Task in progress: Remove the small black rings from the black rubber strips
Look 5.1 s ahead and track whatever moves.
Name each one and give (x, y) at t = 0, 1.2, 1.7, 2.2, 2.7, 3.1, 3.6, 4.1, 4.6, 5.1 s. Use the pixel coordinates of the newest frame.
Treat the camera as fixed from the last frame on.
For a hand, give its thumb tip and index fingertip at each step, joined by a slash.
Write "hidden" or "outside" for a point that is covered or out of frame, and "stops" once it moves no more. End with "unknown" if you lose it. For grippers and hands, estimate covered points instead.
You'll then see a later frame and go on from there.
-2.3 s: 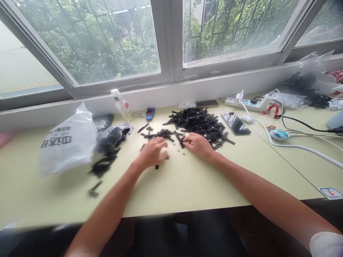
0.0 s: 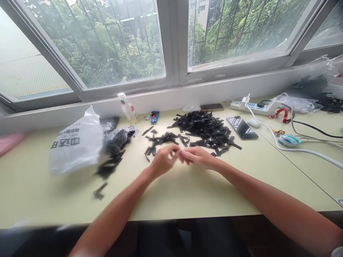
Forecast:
black rubber strip: (180, 152) (166, 160) hidden hidden hidden hidden hidden hidden hidden hidden
black rubber strip: hidden hidden (177, 137) (174, 146) (177, 145) (178, 147) (175, 147) (179, 148) (182, 147) (175, 146)
left hand: (180, 152)/(182, 154) (162, 156)/(158, 159) (171, 149)/(166, 149) (173, 148)/(177, 145) (176, 146)/(176, 146) (170, 144)/(171, 143) (171, 147)/(174, 147) (178, 148)/(178, 147) (179, 149)/(180, 149) (171, 143)/(171, 143)
right hand: (183, 153)/(184, 164) (183, 150)/(183, 151) (181, 139)/(183, 138) (177, 149)/(176, 152) (179, 147)/(183, 153) (180, 144)/(184, 151) (176, 150)/(177, 155) (181, 152)/(186, 153) (181, 150)/(185, 154) (181, 149)/(179, 151)

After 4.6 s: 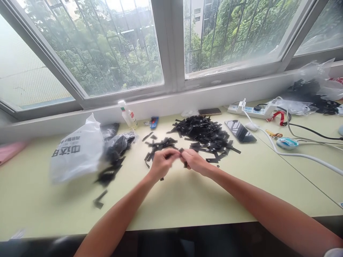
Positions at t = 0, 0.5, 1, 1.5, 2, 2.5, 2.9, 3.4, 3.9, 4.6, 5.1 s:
black rubber strip: (181, 152) (174, 151) (175, 150) (177, 147) (178, 150) (179, 149) (178, 152) (173, 149) (177, 153) (175, 156) hidden
left hand: (178, 154)/(180, 154) (170, 149)/(171, 149) (174, 153)/(174, 145) (172, 151)/(172, 148) (176, 156)/(177, 145) (180, 158)/(180, 148) (179, 157)/(179, 151) (174, 152)/(176, 151) (176, 155)/(178, 156) (172, 155)/(172, 157) (161, 149)/(161, 145)
right hand: (181, 155)/(185, 160) (181, 155)/(179, 157) (180, 148)/(177, 145) (183, 145)/(183, 148) (181, 148)/(181, 151) (183, 145)/(181, 149) (182, 148)/(181, 152) (183, 145)/(181, 144) (179, 156)/(181, 163) (181, 158)/(182, 163) (184, 156)/(183, 158)

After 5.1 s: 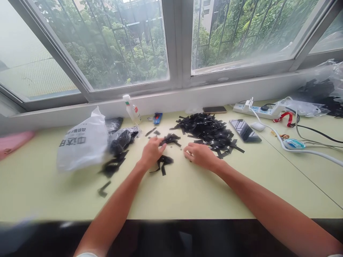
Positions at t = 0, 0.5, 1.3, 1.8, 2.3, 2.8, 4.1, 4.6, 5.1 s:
black rubber strip: (163, 142) (160, 141) (177, 144) (178, 147) (180, 148) (183, 152) (182, 150) (179, 148) (182, 147)
left hand: (164, 144)/(164, 140) (158, 138)/(159, 140) (178, 148)/(179, 148) (179, 150)/(177, 152) (180, 150)/(180, 153) (178, 149)/(178, 152) (182, 152)/(181, 155) (175, 146)/(175, 149) (175, 146)/(175, 148)
right hand: (186, 152)/(186, 154) (187, 148)/(184, 149) (182, 147)/(182, 154) (180, 150)/(185, 158) (182, 152)/(188, 156) (183, 153)/(186, 155) (184, 157)/(187, 157) (183, 151)/(184, 153) (185, 147)/(186, 149)

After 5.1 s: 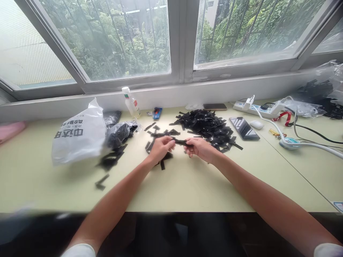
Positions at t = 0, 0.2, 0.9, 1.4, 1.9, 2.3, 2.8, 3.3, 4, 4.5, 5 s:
black rubber strip: (182, 142) (184, 143) (182, 145) (172, 153) hidden hidden hidden hidden hidden hidden hidden
black rubber strip: hidden hidden hidden hidden hidden hidden hidden hidden hidden (166, 135) (182, 141)
small black ring: hidden hidden hidden hidden (185, 161) (185, 161) (186, 172) hidden hidden hidden hidden
left hand: (175, 141)/(175, 144) (176, 142)/(176, 144) (179, 144)/(181, 147) (167, 146)/(164, 150) (168, 142)/(171, 137) (164, 138)/(167, 138) (160, 137)/(161, 140) (161, 161)/(162, 156) (163, 136)/(165, 137) (165, 137)/(165, 138) (179, 142)/(182, 140)
right hand: (185, 142)/(186, 145) (185, 139)/(185, 145) (186, 149)/(186, 150) (188, 147)/(185, 149) (184, 148)/(184, 153) (186, 144)/(186, 149) (188, 180)/(185, 175) (184, 155)/(183, 158) (184, 148)/(181, 148) (184, 148)/(181, 149) (181, 145)/(178, 136)

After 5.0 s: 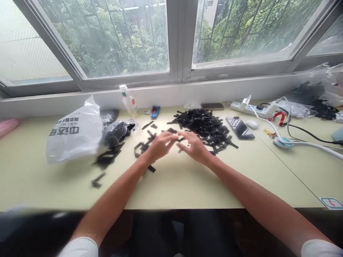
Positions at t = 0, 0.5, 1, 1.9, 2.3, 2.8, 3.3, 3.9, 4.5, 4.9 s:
black rubber strip: (180, 139) (179, 141) (181, 145) (173, 143) (148, 150) hidden hidden hidden hidden hidden
black rubber strip: hidden hidden hidden hidden hidden (169, 133) (170, 135) (179, 144) (175, 142) (173, 144)
left hand: (176, 140)/(179, 139) (178, 142)/(181, 142) (181, 146)/(184, 148) (167, 141)/(169, 142) (147, 149)/(149, 151) (166, 134)/(166, 133) (166, 133)/(167, 133) (179, 142)/(182, 141) (174, 140)/(177, 143) (179, 147)/(179, 148)
right hand: (178, 144)/(176, 135) (180, 144)/(178, 147) (184, 145)/(185, 151) (181, 145)/(181, 150) (182, 146)/(179, 146) (183, 145)/(180, 145) (183, 145)/(179, 145) (182, 139)/(179, 145) (179, 143)/(180, 147) (181, 144)/(189, 149)

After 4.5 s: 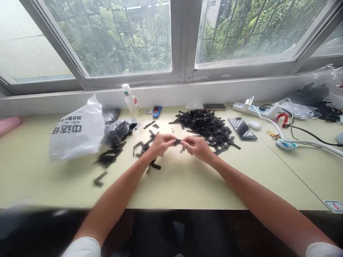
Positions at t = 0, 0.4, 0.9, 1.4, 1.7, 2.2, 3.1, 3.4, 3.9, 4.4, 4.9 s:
black rubber strip: (177, 142) (176, 144) (177, 145) (186, 144) (183, 147) (182, 147) (178, 143) (178, 143) (178, 142) (181, 141) (178, 141)
left hand: (177, 140)/(179, 143) (181, 147)/(181, 148) (182, 146)/(182, 148) (179, 142)/(183, 140) (176, 142)/(185, 143) (175, 143)/(184, 143) (171, 140)/(174, 140) (172, 141)/(174, 140) (175, 139)/(176, 139) (180, 139)/(178, 142) (152, 134)/(146, 138)
right hand: (182, 143)/(182, 147) (183, 143)/(191, 149) (182, 141)/(191, 147) (185, 136)/(184, 146) (183, 140)/(184, 149) (183, 145)/(188, 147) (186, 143)/(182, 143) (186, 141)/(184, 142) (182, 142)/(180, 144) (181, 142)/(180, 146) (182, 143)/(183, 149)

